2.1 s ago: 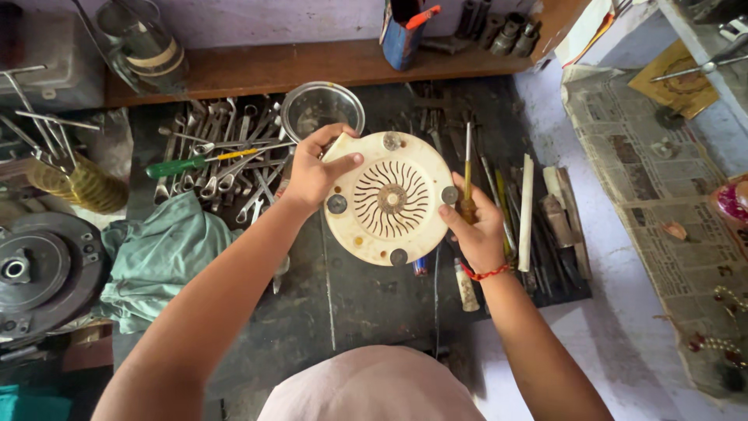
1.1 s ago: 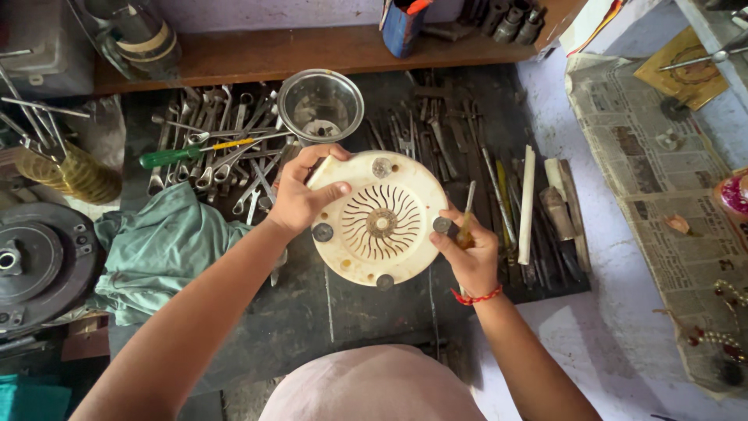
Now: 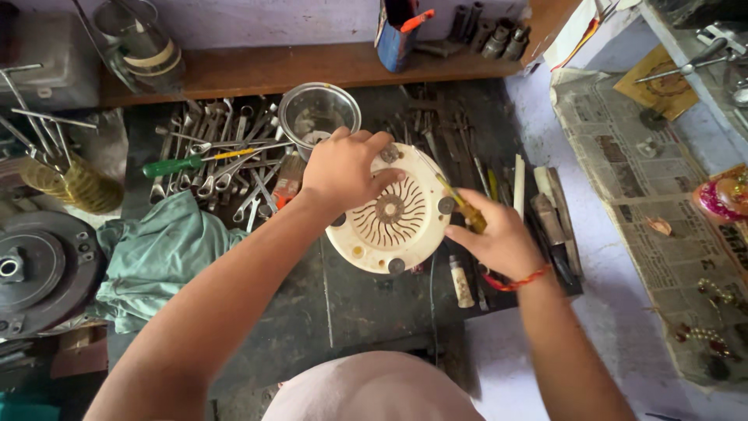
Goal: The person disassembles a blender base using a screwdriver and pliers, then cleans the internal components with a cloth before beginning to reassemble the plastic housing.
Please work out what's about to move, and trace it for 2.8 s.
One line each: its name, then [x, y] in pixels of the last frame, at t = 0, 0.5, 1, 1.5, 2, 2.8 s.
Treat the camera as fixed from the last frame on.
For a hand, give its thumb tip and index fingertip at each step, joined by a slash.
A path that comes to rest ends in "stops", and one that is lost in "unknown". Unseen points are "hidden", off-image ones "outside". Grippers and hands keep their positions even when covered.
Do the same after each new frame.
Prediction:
cream plastic blender housing: [389, 213] [388, 212] [388, 199] [355, 218] [353, 225] [380, 219]
round vented base cover: [389, 208] [389, 207] [390, 191] [354, 215] [351, 221] [381, 210]
small yellow screwdriver: [460, 203] [460, 181] [488, 125] [474, 180] [461, 230] [461, 230]
long screwdriver with blue and red handle: [419, 265] [419, 265] [419, 265] [417, 260] [495, 197] [656, 292]
left hand: [400, 179]/[384, 146] [400, 175]/[384, 143] [395, 155]/[371, 137] [362, 180]/[347, 149] [363, 179]/[346, 148] [401, 169]/[375, 145]
right hand: [448, 229]/[452, 194] [487, 193]/[476, 179] [511, 156]/[506, 149] [421, 240]/[412, 232] [471, 179]/[473, 175] [590, 222]/[608, 212]

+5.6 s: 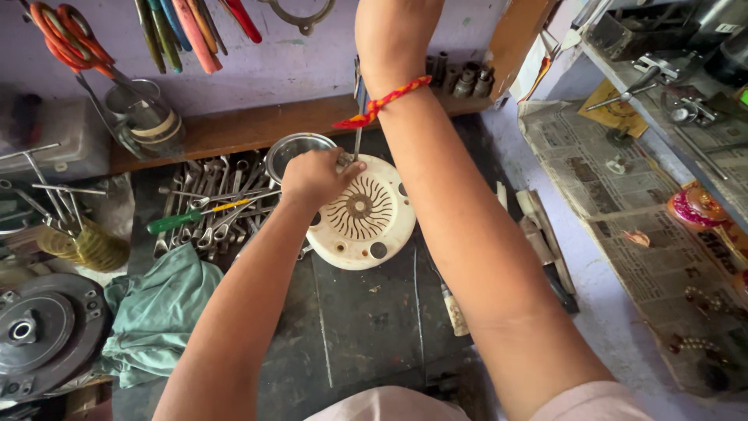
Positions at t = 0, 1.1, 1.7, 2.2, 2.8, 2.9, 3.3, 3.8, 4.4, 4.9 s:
long screwdriver with blue and red handle: [360, 105] [384, 38] [405, 33] [394, 36] [384, 35] [389, 33] [387, 31] [389, 33] [397, 34] [400, 31]
left hand: [366, 167]/[342, 165] [364, 163]/[356, 147] [364, 151]/[370, 140] [359, 144]/[364, 140] [358, 145]/[364, 139] [361, 146]/[360, 138] [362, 145]/[368, 130] [366, 148]/[371, 131] stops
right hand: outside outside outside [375, 91]/[379, 72] [374, 83]/[367, 69] [369, 87]/[370, 71] [373, 81]/[368, 63] [372, 86]/[368, 72] [374, 93]/[375, 79] [374, 98]/[373, 85]

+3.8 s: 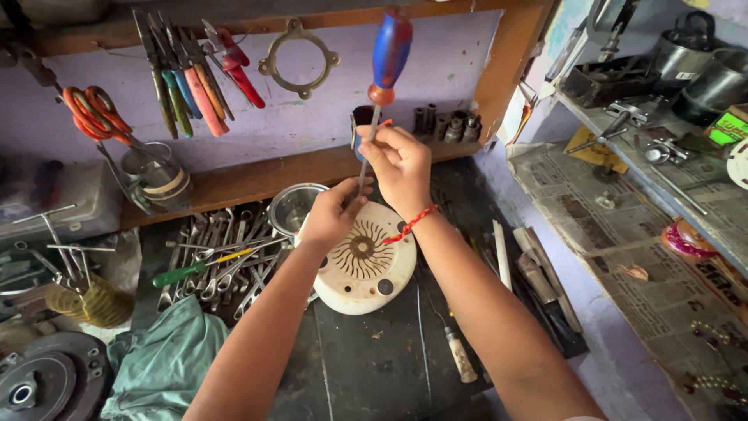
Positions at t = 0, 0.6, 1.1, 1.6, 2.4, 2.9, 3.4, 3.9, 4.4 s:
long screwdriver with blue and red handle: [379, 103] [388, 103] [391, 100] [449, 73] [529, 106] [432, 259] [435, 264] [439, 270] [447, 282]
left hand: [363, 201]/[367, 185] [366, 199]/[368, 184] [367, 199]/[363, 185] [352, 186]/[360, 178] [364, 197]/[363, 194] [371, 202]/[370, 196] [378, 220]/[372, 213] [376, 229]/[373, 221] [375, 222]/[375, 212]
right hand: [366, 147]/[362, 135] [368, 153]/[368, 140] [369, 157]/[367, 145] [416, 110]/[417, 91] [501, 127]/[510, 105] [443, 267]/[441, 262] [383, 224]/[385, 209] [381, 223]/[384, 218] [488, 202]/[486, 202]

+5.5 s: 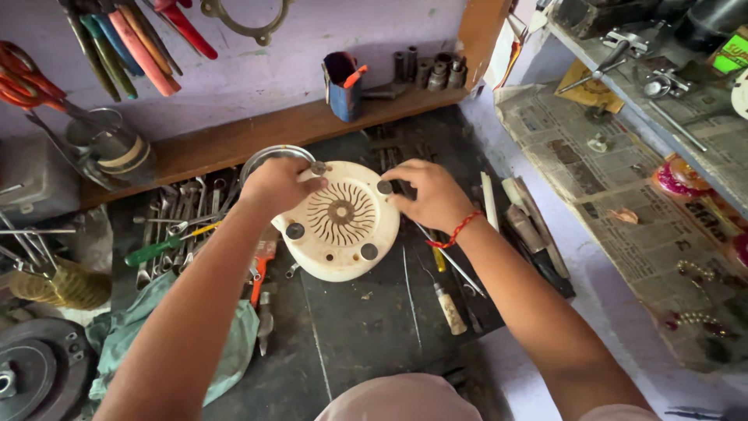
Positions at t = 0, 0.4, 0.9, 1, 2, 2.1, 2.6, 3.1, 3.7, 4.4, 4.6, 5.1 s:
cream plastic blender housing: [340, 234] [343, 234] [336, 246] [336, 246] [333, 238] [333, 229] [339, 228] [339, 226] [335, 230] [332, 250] [334, 256] [338, 269]
round vented base cover: [340, 212] [343, 213] [349, 212] [350, 212] [378, 175] [393, 166] [455, 206] [447, 206] stops
left hand: [327, 185]/[316, 169] [331, 180]/[318, 160] [330, 171]/[320, 167] [330, 170]/[320, 167] [309, 149]/[303, 159] [313, 165]/[304, 178] [314, 179]/[306, 184] [313, 171]/[306, 181] [294, 169]/[296, 181] [294, 193]/[291, 200] [307, 197]/[303, 208] [311, 211]/[307, 225]
right hand: [387, 200]/[383, 177] [380, 190]/[383, 179] [389, 183]/[392, 167] [396, 183]/[396, 167] [423, 167]/[403, 160] [439, 166]/[420, 156] [469, 214]/[469, 196] [463, 182]/[465, 171] [370, 201]/[367, 181] [373, 221]/[369, 194] [378, 228]/[373, 201] [388, 238]/[380, 210]

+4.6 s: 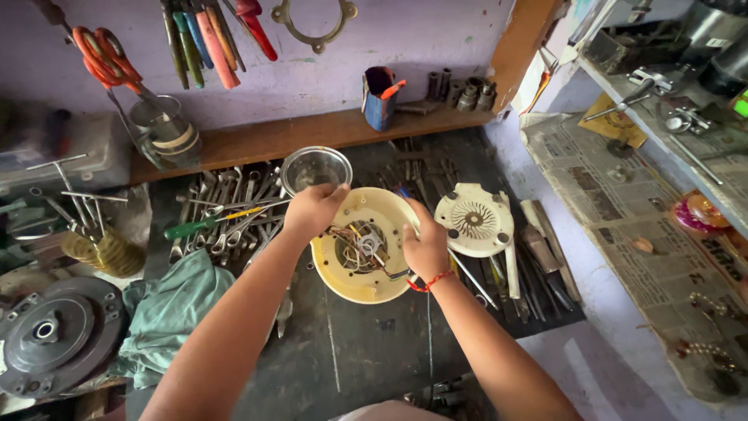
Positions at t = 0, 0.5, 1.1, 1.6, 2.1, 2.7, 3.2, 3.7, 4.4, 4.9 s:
cream plastic blender housing: [365, 246] [369, 257] [375, 257] [364, 240] [361, 230] [359, 229] [360, 227] [364, 225] [371, 230] [368, 219]
green cloth: [178, 316] [178, 316] [178, 316] [178, 316] [178, 316] [197, 311] [158, 236] [252, 226] [527, 198] [473, 222]
left hand: [346, 189]/[339, 199] [351, 201]/[344, 214] [348, 208]/[344, 214] [336, 185]/[332, 195] [321, 177]/[317, 187] [259, 316]/[250, 295] [102, 214]/[101, 198] unknown
right hand: [407, 225]/[406, 199] [416, 234]/[412, 208] [411, 225]/[410, 205] [400, 218]/[401, 199] [394, 208]/[392, 186] [398, 202]/[398, 184] [389, 206]/[399, 181] [381, 212]/[393, 173] [385, 176]/[395, 126] [479, 142]/[496, 104]

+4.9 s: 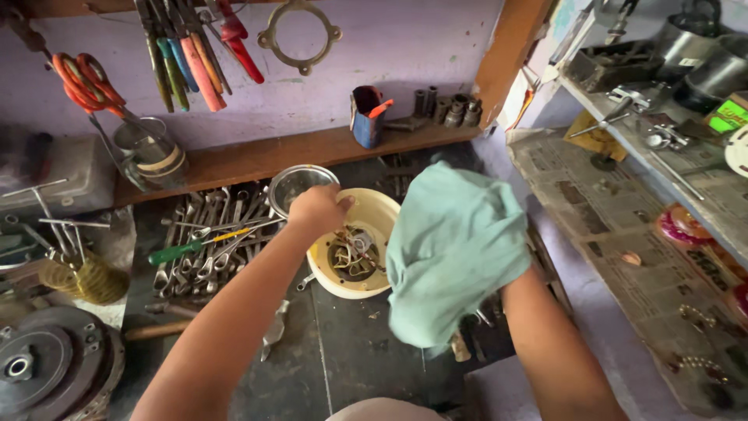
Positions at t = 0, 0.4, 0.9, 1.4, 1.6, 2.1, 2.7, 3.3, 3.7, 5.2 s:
cream plastic blender housing: [355, 243] [365, 260] [341, 273] [364, 266] [364, 269] [360, 275] [364, 266] [359, 268] [365, 273] [356, 263]
green cloth: [456, 251] [501, 172] [392, 255] [484, 181] [462, 198] [400, 258] [447, 205] [421, 222] [432, 228] [409, 251]
left hand: [351, 199]/[338, 197] [341, 218]/[340, 212] [329, 223]/[345, 209] [321, 230]/[345, 212] [322, 232]/[345, 215] [327, 232]/[350, 215] [326, 224]/[349, 208] [330, 220]/[355, 207] [335, 226]/[357, 212] [320, 224]/[345, 208]
right hand: [462, 167]/[477, 130] [475, 182]/[487, 140] [399, 268]/[385, 243] [537, 156]/[534, 138] [447, 215]/[450, 193] [402, 240]/[413, 205] [486, 162]/[487, 161] [392, 241]/[381, 234] [386, 257]/[385, 254] [411, 243]/[409, 236]

